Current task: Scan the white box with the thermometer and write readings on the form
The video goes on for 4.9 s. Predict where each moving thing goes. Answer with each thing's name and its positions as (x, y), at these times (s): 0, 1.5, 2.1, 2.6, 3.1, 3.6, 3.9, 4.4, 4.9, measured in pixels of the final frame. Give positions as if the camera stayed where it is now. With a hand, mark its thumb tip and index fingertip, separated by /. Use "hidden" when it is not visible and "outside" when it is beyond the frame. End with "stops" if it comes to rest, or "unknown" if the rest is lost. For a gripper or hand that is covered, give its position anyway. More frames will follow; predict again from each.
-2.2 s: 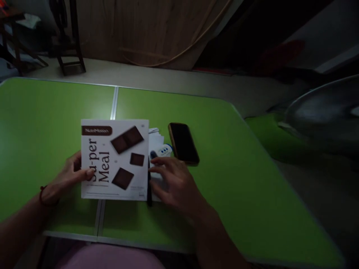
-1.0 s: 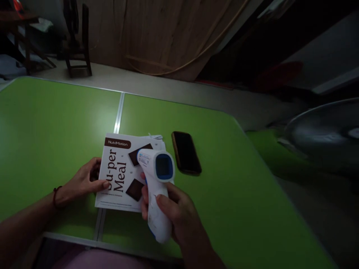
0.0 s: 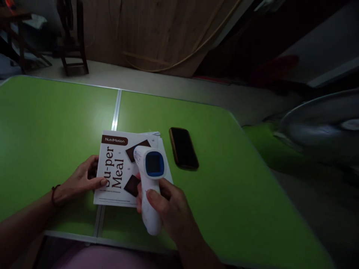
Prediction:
white Super Meal box: (126, 169) (126, 168) (103, 143) (78, 120) (82, 121) (87, 122) stops
white and blue infrared thermometer: (150, 184) (180, 175) (169, 183) (167, 169) (170, 170) stops
black pen: (149, 186) (149, 186) (149, 186) (149, 186) (117, 176) (171, 180) (172, 196) (170, 195) (168, 195)
left hand: (110, 180)/(108, 163) (109, 177)/(108, 162) (88, 158)/(89, 148) (79, 147)/(69, 132) (79, 155)/(52, 124) (111, 180)/(117, 168) (141, 225)/(143, 194) stops
right hand: (141, 188)/(136, 189) (179, 175)/(160, 170) (162, 181)/(151, 170) (159, 175)/(169, 170) (128, 178)/(114, 169) (148, 173)/(147, 170) (148, 182)/(148, 178) (148, 180)/(148, 184) (147, 181)/(146, 183)

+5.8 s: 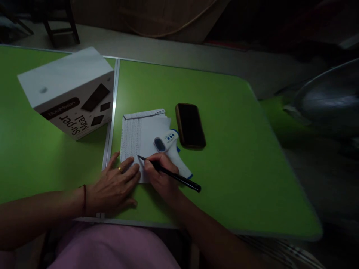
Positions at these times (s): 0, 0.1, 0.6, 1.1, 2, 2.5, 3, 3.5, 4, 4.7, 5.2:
white Super Meal box: (69, 93) (69, 93) (69, 93) (69, 93) (69, 93) (69, 93) (69, 93) (80, 99) (124, 140) stops
white and blue infrared thermometer: (171, 149) (171, 149) (171, 149) (171, 149) (171, 149) (171, 149) (171, 149) (171, 149) (168, 145) (158, 162) (152, 159)
black pen: (169, 173) (169, 173) (172, 173) (174, 173) (174, 173) (174, 177) (152, 171) (148, 192) stops
right hand: (147, 160)/(146, 164) (147, 161)/(146, 164) (149, 160)/(148, 164) (150, 161)/(150, 165) (150, 160)/(150, 164) (151, 160)/(149, 164) (154, 161)/(144, 150) (155, 162)/(153, 152) (160, 153)/(165, 148) (154, 153)/(138, 150) (144, 155)/(136, 166)

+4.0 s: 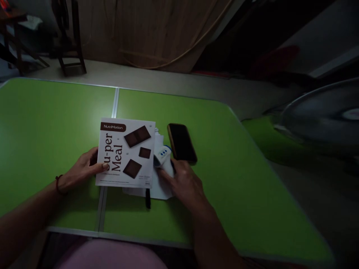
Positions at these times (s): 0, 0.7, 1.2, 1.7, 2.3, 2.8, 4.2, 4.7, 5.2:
white Super Meal box: (126, 153) (128, 154) (127, 155) (127, 154) (127, 154) (126, 154) (89, 117) stops
white and blue infrared thermometer: (165, 160) (150, 168) (146, 166) (147, 166) (173, 165) (177, 192) (166, 165) stops
black pen: (148, 197) (148, 197) (148, 197) (148, 197) (148, 197) (148, 197) (149, 178) (170, 187) (165, 191)
left hand: (109, 166)/(113, 156) (111, 169)/(115, 157) (111, 169)/(115, 159) (111, 170)/(113, 161) (109, 169)/(113, 158) (109, 169)/(111, 161) (97, 157)/(78, 139) (126, 211)/(131, 186) (127, 213)/(132, 186)
right hand: (159, 168)/(164, 163) (149, 163)/(137, 162) (142, 165)/(136, 175) (140, 164)/(135, 174) (175, 162)/(161, 161) (176, 190)/(159, 185) (150, 174)/(139, 164) (153, 174)/(144, 169) (143, 177)/(143, 182)

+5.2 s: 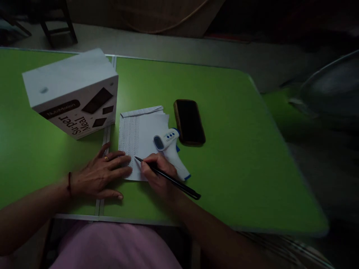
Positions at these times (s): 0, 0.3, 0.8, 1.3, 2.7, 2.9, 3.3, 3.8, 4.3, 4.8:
white Super Meal box: (73, 93) (73, 93) (73, 93) (73, 93) (73, 93) (73, 93) (73, 93) (73, 93) (73, 93) (77, 101)
black pen: (168, 177) (166, 177) (164, 177) (166, 176) (169, 175) (169, 175) (169, 176) (163, 178) (149, 168) (149, 189)
right hand: (143, 163)/(144, 167) (142, 163)/(142, 166) (142, 162)/(143, 166) (143, 161)/(144, 165) (146, 160)/(147, 165) (145, 160)/(147, 165) (147, 160)/(148, 165) (151, 159)/(144, 156) (139, 165)/(141, 155) (133, 170)/(139, 158)

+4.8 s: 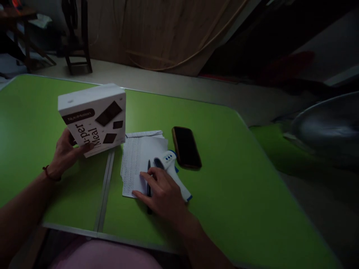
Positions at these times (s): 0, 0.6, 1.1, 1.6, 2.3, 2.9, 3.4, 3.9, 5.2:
white Super Meal box: (93, 120) (131, 159) (131, 159) (131, 159) (132, 159) (131, 159) (131, 159) (130, 158) (98, 122)
white and blue infrared thermometer: (171, 170) (170, 163) (196, 166) (159, 174) (153, 174) (153, 173) (152, 174) (186, 171) (167, 162)
left hand: (94, 146)/(84, 134) (114, 171)/(117, 160) (114, 170)/(119, 158) (115, 171)/(118, 158) (115, 170)/(118, 158) (114, 170)/(118, 158) (115, 171)/(117, 159) (114, 168)/(115, 160) (95, 149)/(86, 135)
right hand: (134, 187)/(140, 175) (166, 169)/(170, 165) (176, 173)/(176, 167) (153, 172)/(144, 178) (144, 173)/(140, 179) (143, 173)/(137, 176) (142, 175)/(137, 178) (188, 167)/(164, 166) (163, 168)/(170, 159)

